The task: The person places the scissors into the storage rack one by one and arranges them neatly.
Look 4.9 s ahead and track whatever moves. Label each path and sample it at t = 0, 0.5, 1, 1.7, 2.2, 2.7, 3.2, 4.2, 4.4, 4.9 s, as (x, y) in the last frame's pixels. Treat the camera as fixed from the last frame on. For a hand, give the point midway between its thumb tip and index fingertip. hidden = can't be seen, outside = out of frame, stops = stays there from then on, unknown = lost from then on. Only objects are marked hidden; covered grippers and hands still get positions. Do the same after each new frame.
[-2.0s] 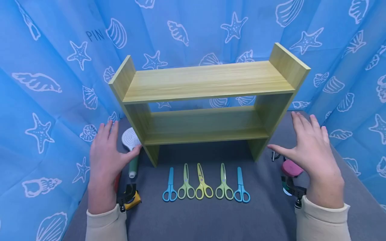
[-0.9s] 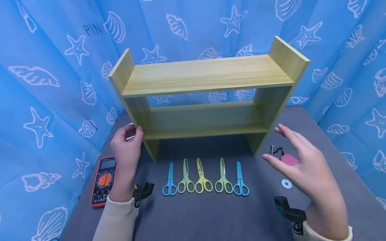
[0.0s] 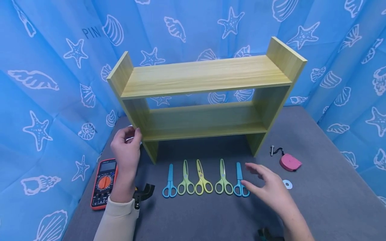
blue scissors: (240, 182) (240, 182) (240, 183) (250, 174) (263, 158) (265, 126) (246, 86) (155, 54) (146, 65) (134, 83)
right hand: (247, 173) (248, 184) (250, 190) (261, 183) (277, 166) (282, 134) (264, 92) (170, 60) (161, 70) (150, 84)

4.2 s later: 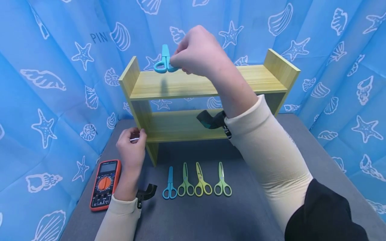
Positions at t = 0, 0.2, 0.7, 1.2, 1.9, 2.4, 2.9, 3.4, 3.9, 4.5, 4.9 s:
blue scissors: (165, 60) (156, 69) (142, 85) stops
light green scissors: (222, 181) (222, 181) (222, 181) (222, 181) (222, 181) (222, 181) (222, 181) (222, 181) (222, 180) (232, 176) (245, 167)
right hand: (180, 65) (170, 74) (158, 86) (163, 83) (203, 123) (223, 147) (229, 167) (233, 181) (232, 188) (245, 184) (258, 175)

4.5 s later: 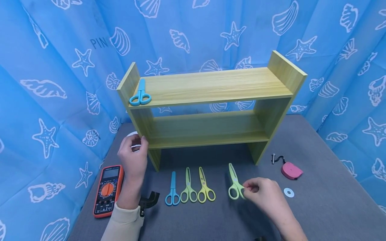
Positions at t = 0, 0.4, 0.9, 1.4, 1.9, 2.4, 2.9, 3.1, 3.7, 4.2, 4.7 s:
light green scissors: (235, 183) (248, 176) (265, 155) (264, 115) (233, 74) (193, 66) (168, 84) (166, 89) stops
right hand: (248, 191) (262, 183) (281, 161) (282, 122) (250, 78) (208, 70) (184, 87) (180, 92) (185, 87) (206, 91) (232, 124)

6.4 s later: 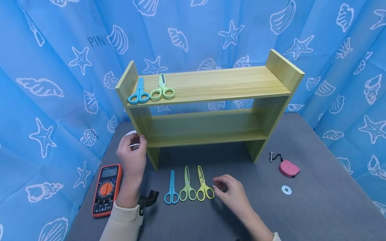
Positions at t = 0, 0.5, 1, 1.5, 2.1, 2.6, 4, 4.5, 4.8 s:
yellow scissors: (203, 185) (203, 185) (205, 187) (216, 186) (235, 173) (250, 142) (188, 86) stops
right hand: (217, 185) (213, 190) (216, 192) (229, 192) (249, 180) (267, 150) (209, 87) (209, 79) (228, 82)

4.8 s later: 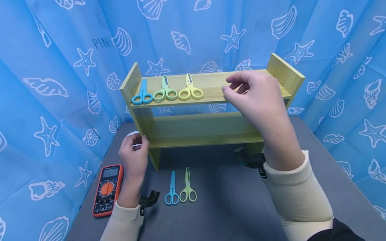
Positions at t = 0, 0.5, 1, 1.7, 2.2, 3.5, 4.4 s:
light green scissors: (188, 187) (188, 187) (188, 187) (188, 187) (188, 187) (216, 181) (252, 137)
right hand: (230, 84) (250, 123) (228, 154) (199, 181) (195, 191) (227, 185) (263, 144)

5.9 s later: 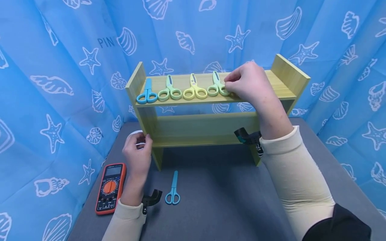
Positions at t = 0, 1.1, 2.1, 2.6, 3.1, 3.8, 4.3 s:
blue scissors: (174, 189) (174, 189) (174, 189) (174, 188) (175, 191) (191, 187) (218, 177)
right hand: (230, 83) (250, 135) (188, 189) (175, 195) (184, 200) (202, 195) (230, 184)

